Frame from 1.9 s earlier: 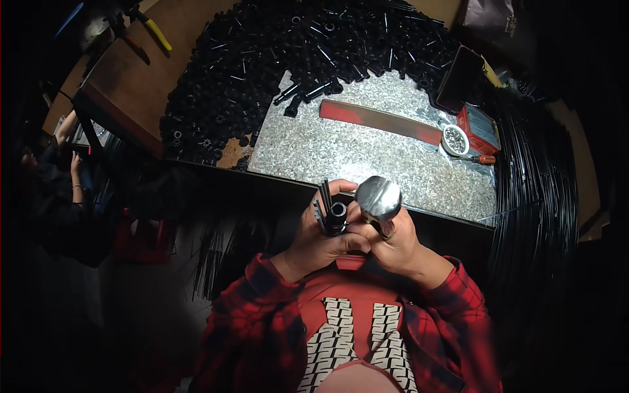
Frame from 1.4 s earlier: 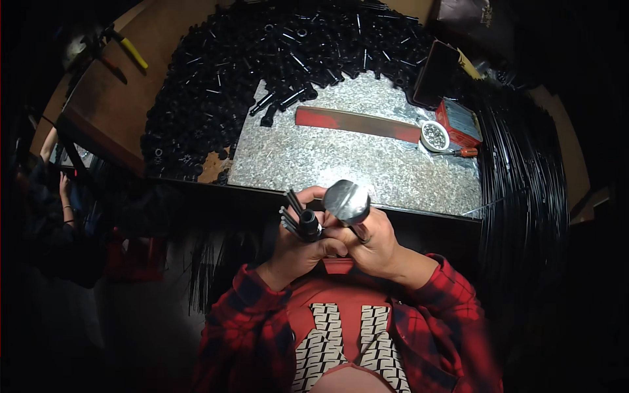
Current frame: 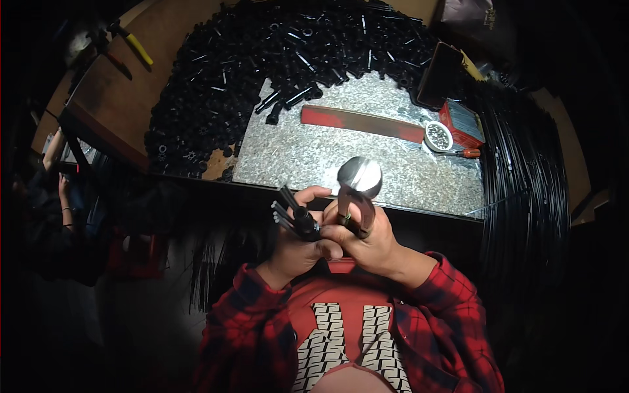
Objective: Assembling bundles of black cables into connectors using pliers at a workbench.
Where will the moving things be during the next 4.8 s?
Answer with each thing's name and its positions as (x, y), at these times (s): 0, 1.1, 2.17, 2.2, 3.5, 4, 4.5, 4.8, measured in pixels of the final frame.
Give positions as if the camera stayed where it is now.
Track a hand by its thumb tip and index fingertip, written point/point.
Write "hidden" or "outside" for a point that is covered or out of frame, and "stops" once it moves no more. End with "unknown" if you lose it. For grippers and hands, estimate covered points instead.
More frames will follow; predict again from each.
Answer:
green-handled pliers: (358, 201) (355, 224) (358, 231) (358, 231) (379, 180) (388, 187) stops
bundle of black rods with sleeve connector: (300, 221) (249, 209) (288, 212) (289, 211) (202, 192) (355, 241) (371, 228) (348, 223)
left hand: (342, 257)/(324, 188) (271, 239)/(292, 183) (331, 251)/(328, 206) (331, 251)/(326, 205) (151, 195)/(219, 155) (196, 194)/(255, 179) (343, 206)/(343, 178) (361, 160)/(344, 100)
right hand: (326, 232)/(327, 222) (385, 249)/(367, 207) (396, 245)/(375, 208) (395, 247)/(374, 208) (383, 215)/(389, 182) (430, 291)/(411, 227) (346, 248)/(362, 242) (331, 250)/(350, 242)

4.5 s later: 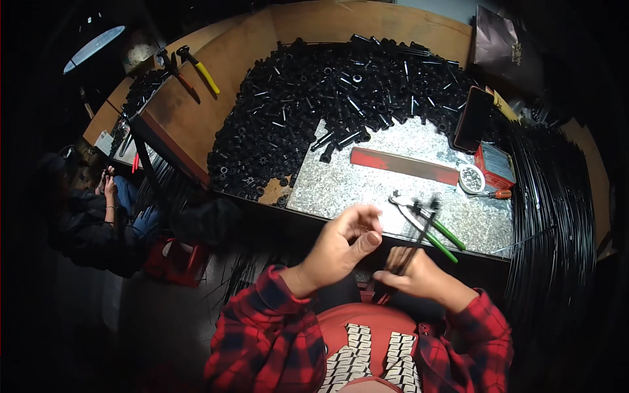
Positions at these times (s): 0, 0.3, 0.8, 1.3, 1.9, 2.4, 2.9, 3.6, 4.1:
bundle of black rods with sleeve connector: (403, 260) (383, 255) (400, 233) (401, 220) (420, 212) (393, 215) (396, 210) (389, 210) (391, 207)
round black plastic cap: hidden hidden hidden hidden hidden (364, 153) (383, 164) (381, 168) (383, 171)
left hand: (377, 236)/(381, 214) (389, 197)/(381, 149) (407, 215)/(404, 208) (373, 179)/(372, 153) (283, 179)/(283, 169) (355, 156)/(362, 139) (376, 175)/(384, 149) (376, 174)/(387, 158) (376, 176)/(385, 159)
right hand: (378, 277)/(394, 273) (365, 278)/(383, 273) (401, 232)/(415, 226) (409, 209)/(412, 203) (427, 191)/(436, 194) (395, 202)/(397, 197) (398, 194)/(397, 186) (389, 194)/(392, 192) (389, 198)/(390, 194)

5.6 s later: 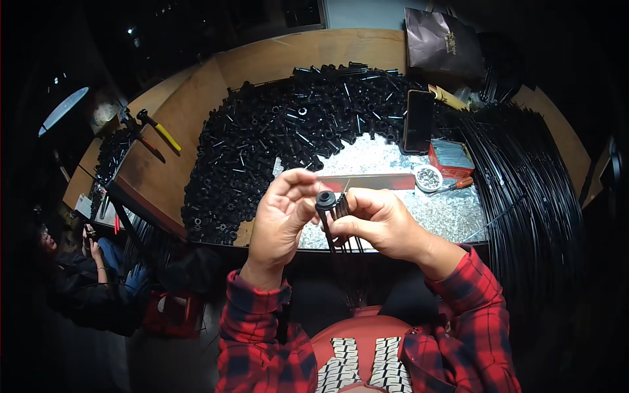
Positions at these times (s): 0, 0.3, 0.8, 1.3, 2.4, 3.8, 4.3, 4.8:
green-handled pliers: (387, 234) (387, 234) (387, 234) (387, 234) (385, 231) (399, 230) (385, 255) (381, 303)
bundle of black rods with sleeve connector: (340, 228) (325, 228) (303, 238) (300, 244) (296, 234) (323, 270) (329, 267) (332, 286)
round black plastic cap: (325, 198) (308, 208) (292, 222) (284, 233) (292, 227) (321, 263) (325, 263) (328, 283)
left hand: (310, 203)/(311, 172) (319, 222)/(304, 192) (305, 232)/(294, 214) (298, 243)/(293, 226) (304, 220)/(295, 219) (352, 281)/(325, 235) (359, 266)/(342, 251) (347, 312)/(350, 280)
right hand: (335, 228)/(335, 225) (315, 230)/(332, 227) (313, 249)/(316, 246) (306, 256)/(320, 250) (400, 244)/(406, 230) (412, 225)/(410, 213) (405, 250)/(417, 246) (400, 329)/(395, 319)

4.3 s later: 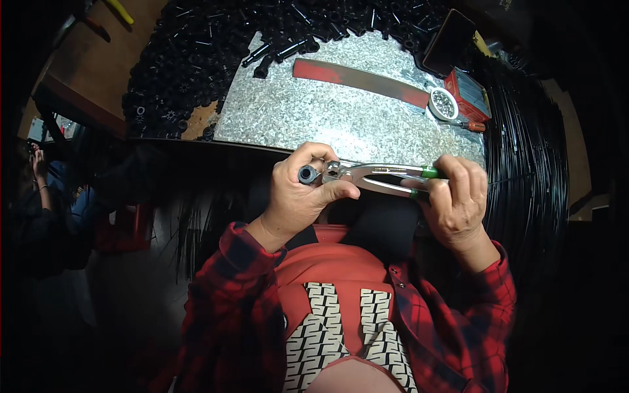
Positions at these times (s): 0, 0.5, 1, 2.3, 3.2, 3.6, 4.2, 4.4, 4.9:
green-handled pliers: (388, 179) (374, 242) (365, 237) (362, 203) (453, 79) (423, 89) (416, 69) (380, 140) (360, 175)
bundle of black rods with sleeve connector: (313, 182) (313, 209) (304, 203) (313, 189) (300, 193) (295, 192) (306, 191) (310, 191) (314, 194)
round black plastic cap: (307, 174) (309, 204) (301, 197) (311, 182) (299, 187) (294, 186) (305, 186) (309, 186) (313, 190)
left hand: (357, 188)/(333, 161) (334, 254)/(336, 202) (325, 250)/(332, 198) (355, 223)/(341, 174) (349, 212)/(327, 160) (343, 205)/(317, 155) (352, 207)/(325, 154) (358, 207)/(328, 150) (361, 216)/(330, 151)
right hand: (416, 181)/(436, 182) (391, 280)/(384, 264) (391, 246)/(392, 262) (378, 227)/(379, 211) (460, 107)/(463, 109) (449, 109)/(452, 108) (411, 108)/(411, 110) (353, 175)/(356, 170) (333, 207)/(334, 186)

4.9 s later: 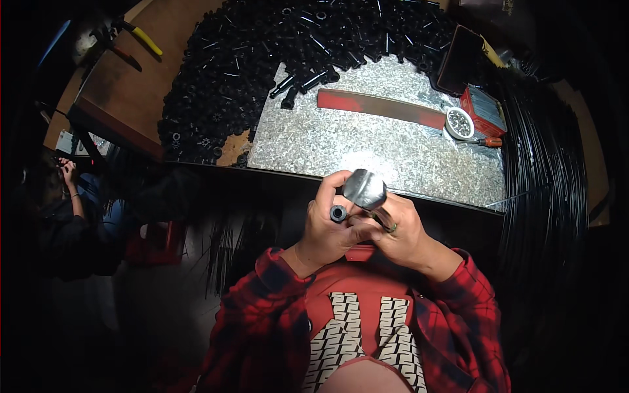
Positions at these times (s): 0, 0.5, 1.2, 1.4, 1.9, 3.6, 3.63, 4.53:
green-handled pliers: (374, 201) (382, 193) (369, 165) (373, 198) (383, 218) (378, 236) (377, 235) (415, 154)
bundle of black rods with sleeve connector: (338, 217) (342, 221) (323, 219) (308, 211) (322, 208) (325, 214) (324, 214) hidden
round black plastic cap: (337, 213) (341, 217) (321, 214) (305, 207) (318, 202) (321, 208) (320, 208) hidden
left hand: (380, 236)/(353, 177) (385, 246)/(356, 179) (362, 245)/(339, 177) (346, 234)/(324, 170) (368, 221)/(340, 174) (360, 221)/(345, 178) (359, 219)/(343, 176) (253, 208)/(260, 212)
right hand: (356, 229)/(356, 209) (357, 230)/(358, 213) (355, 230)/(364, 203) (389, 238)/(384, 201) (421, 233)/(404, 198) (415, 253)/(395, 218) (414, 255)/(393, 219) (438, 190)/(434, 160)

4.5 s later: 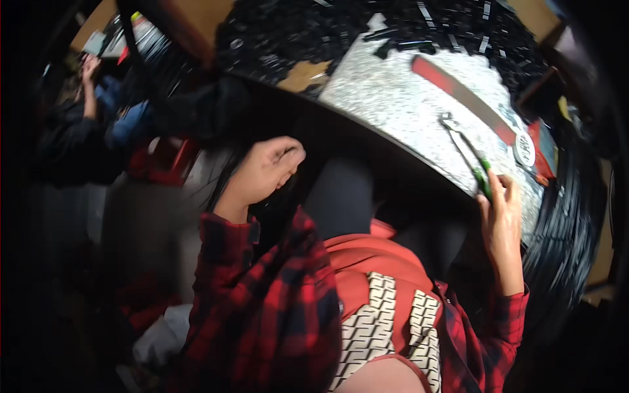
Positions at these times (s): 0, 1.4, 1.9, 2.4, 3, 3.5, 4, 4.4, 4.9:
green-handled pliers: (467, 155) (438, 148) stops
loose bunch of black rods: hidden hidden (578, 224) (598, 224) (570, 226) (581, 228) hidden hidden (498, 93)
left hand: (300, 153)/(304, 159) (326, 179)/(322, 153) (328, 182)/(326, 156) (328, 185)/(328, 159) (327, 185)/(326, 161) (329, 188)/(329, 163) (329, 191)/(331, 166) (411, 190)/(422, 163) (485, 64)/(486, 33)
right hand: (484, 199)/(491, 170) (570, 220)/(574, 225) (572, 222)/(574, 227) (593, 216)/(596, 227) (562, 224)/(567, 228) (573, 226)/(573, 233) unknown

